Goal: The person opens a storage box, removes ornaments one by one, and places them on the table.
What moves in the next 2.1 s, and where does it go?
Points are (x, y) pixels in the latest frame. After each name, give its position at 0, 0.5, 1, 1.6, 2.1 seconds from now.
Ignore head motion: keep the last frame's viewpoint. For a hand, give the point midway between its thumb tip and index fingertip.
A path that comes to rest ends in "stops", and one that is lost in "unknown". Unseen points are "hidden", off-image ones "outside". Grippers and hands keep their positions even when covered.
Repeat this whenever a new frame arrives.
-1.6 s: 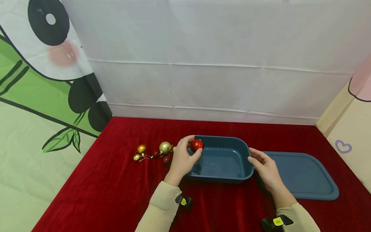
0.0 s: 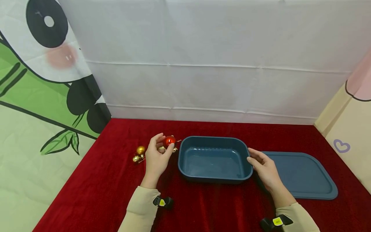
shiny red ball ornament: (170, 141) (161, 140) (151, 141) (150, 143) (151, 146)
left hand: (164, 139) (154, 137) (145, 138) (144, 142) (147, 143)

